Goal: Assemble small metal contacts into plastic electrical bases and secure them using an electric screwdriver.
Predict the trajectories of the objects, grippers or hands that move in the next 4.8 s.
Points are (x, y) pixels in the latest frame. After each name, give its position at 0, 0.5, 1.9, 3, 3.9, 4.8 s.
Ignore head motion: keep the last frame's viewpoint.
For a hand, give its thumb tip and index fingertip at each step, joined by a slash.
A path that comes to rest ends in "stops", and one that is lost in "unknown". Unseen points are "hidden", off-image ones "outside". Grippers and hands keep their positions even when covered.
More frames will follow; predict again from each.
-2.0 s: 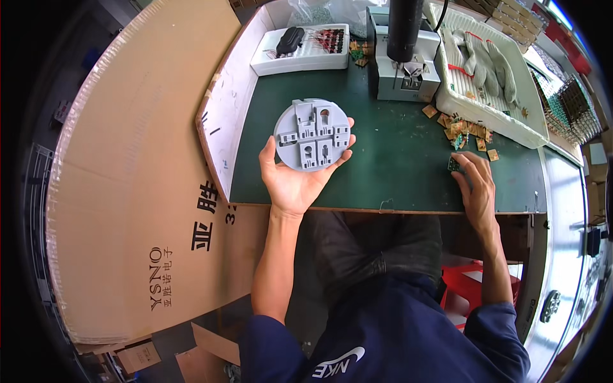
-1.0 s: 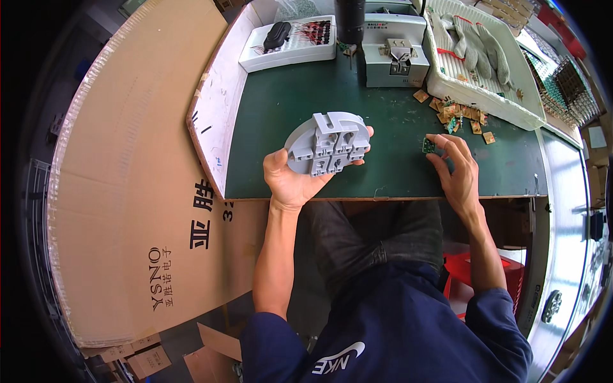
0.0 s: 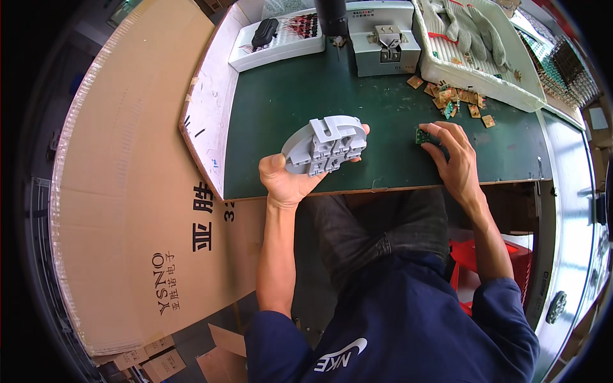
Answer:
round gray plastic base: (324, 145) (327, 147) (369, 125) (365, 121) (365, 121) (367, 127)
small green circuit board: (422, 136) (422, 137) (415, 113) (393, 132) (394, 139) (353, 106)
left hand: (275, 156)/(339, 115) (284, 160)/(345, 118) (393, 148)/(368, 93) (385, 144)/(381, 134) (377, 150)/(374, 137) (386, 146)/(344, 101)
right hand: (427, 144)/(425, 126) (426, 145)/(425, 127) (417, 128)/(412, 106) (393, 145)/(386, 121) (397, 151)/(385, 127) (364, 110)/(352, 96)

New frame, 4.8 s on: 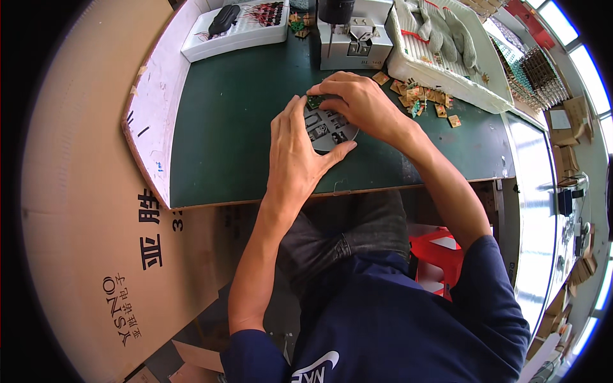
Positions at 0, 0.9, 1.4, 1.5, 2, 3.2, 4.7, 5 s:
small green circuit board: (313, 101) (310, 102) (311, 103) (312, 103) (312, 103) (328, 105) stops
black electric screwdriver: (335, 10) (335, 10) (335, 10) (335, 10) (335, 10) (370, 1) (340, 25) (341, 10)
left hand: (348, 145)/(304, 95) (347, 145)/(302, 98) (346, 148)/(302, 99) (346, 148)/(301, 99) (348, 148)/(305, 106) (352, 157)/(315, 109) (354, 157)/(317, 108) (349, 154)/(315, 106)
right hand: (324, 106)/(312, 90) (327, 105)/(325, 96) (328, 108)/(324, 98) (327, 108)/(321, 97) (343, 109)/(321, 103) outside (297, 21)/(301, 9) (302, 10)/(311, 10)

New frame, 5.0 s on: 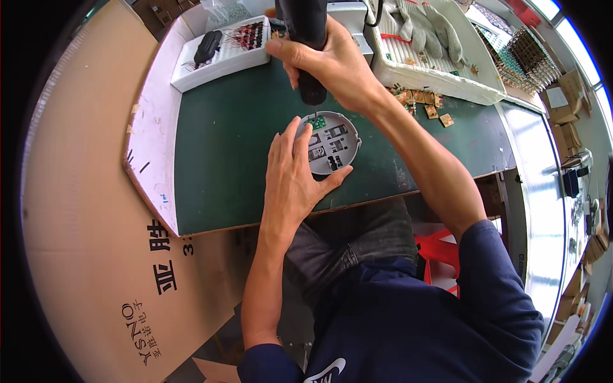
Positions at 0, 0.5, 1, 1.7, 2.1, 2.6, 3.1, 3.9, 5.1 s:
round gray plastic base: (327, 143) (352, 165) (540, 173) hidden hidden hidden hidden hidden hidden
small green circuit board: (317, 123) (335, 130) hidden hidden hidden hidden hidden hidden hidden
black electric screwdriver: (306, 34) outside stops
stack of gray plastic bases: hidden hidden hidden hidden (75, 134) (75, 134) (99, 114) (105, 115) hidden
left hand: (344, 169)/(305, 125) (373, 203)/(322, 130) (353, 205)/(335, 160) unknown
right hand: (270, 38)/(282, 34) (386, 118)/(331, 142) (528, 177)/(542, 159) (181, 282)/(169, 288) unknown

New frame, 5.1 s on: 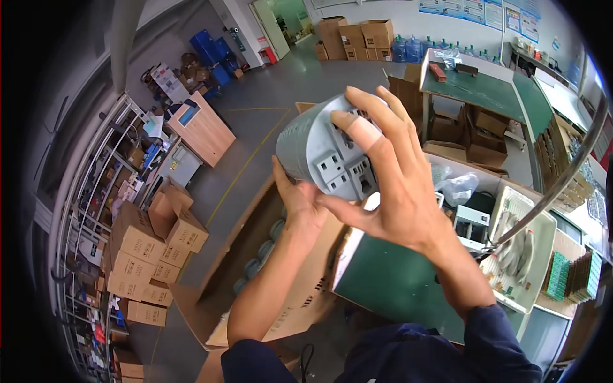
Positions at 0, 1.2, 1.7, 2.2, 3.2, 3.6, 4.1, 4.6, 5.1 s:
stack of gray plastic bases: (324, 148) (375, 238) (378, 238) (383, 227) (383, 219) stops
left hand: (270, 154)/(312, 135) (389, 258)/(372, 242) (386, 253)/(379, 240) (395, 242)/(387, 225) (413, 238)/(395, 219) (304, 192)/(302, 197) (324, 157)/(319, 160) (323, 160)/(321, 164) (325, 183)/(316, 179)
right hand: (325, 199)/(335, 121) (412, 242)/(396, 235) (406, 241)/(396, 246) (395, 234)/(389, 229) (409, 240)/(412, 232) (324, 129)/(323, 124) (349, 170)/(356, 154) (346, 183)/(350, 149) (349, 189)/(337, 159)

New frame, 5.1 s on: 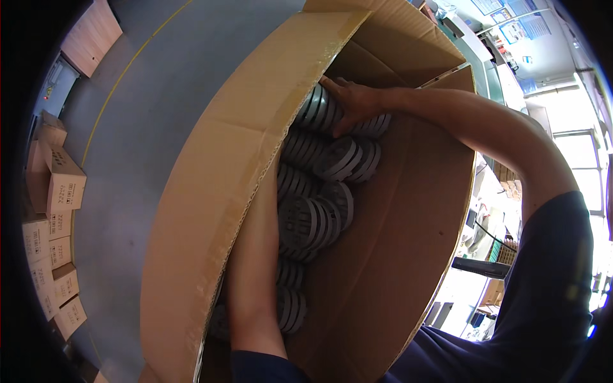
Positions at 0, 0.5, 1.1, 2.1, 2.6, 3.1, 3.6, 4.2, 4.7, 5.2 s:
stack of gray plastic bases: (321, 109) (338, 106) (321, 134) (303, 140) (410, 107) (585, 306) (434, 289) (411, 248) (418, 252) (416, 247)
left hand: (281, 107)/(260, 96) (290, 121)/(277, 104) (306, 155)/(277, 128) (225, 157)/(255, 131) (253, 99)/(321, 58) unknown
right hand: (335, 131)/(317, 75) (322, 85)/(328, 86) (300, 104)/(295, 94) (271, 99)/(279, 90) (379, 24)/(353, 33) (549, 191)/(526, 158) (419, 250)/(403, 244) (408, 248)/(397, 239) (421, 246)/(403, 242) (422, 241)/(405, 238)

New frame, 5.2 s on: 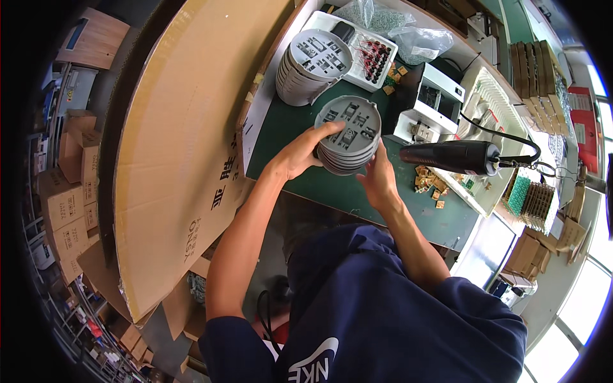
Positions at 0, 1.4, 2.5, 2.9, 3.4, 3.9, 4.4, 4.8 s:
stack of gray plastic bases: (348, 135) (365, 80) (81, 173) hidden hidden hidden hidden hidden
short stack of gray plastic bases: (203, 105) (203, 105) (203, 105) (203, 105) (223, 109) (191, 97) (190, 97) (171, 110)
left hand: (340, 122)/(346, 124) (352, 69)/(343, 82) (119, 200)/(132, 188) (184, 109)/(180, 113) (216, 108)/(239, 123) (188, 104)/(218, 100) (178, 109)/(208, 98) (171, 117)/(193, 107)
right hand: (381, 141)/(365, 140) (381, 103)/(363, 93) unknown

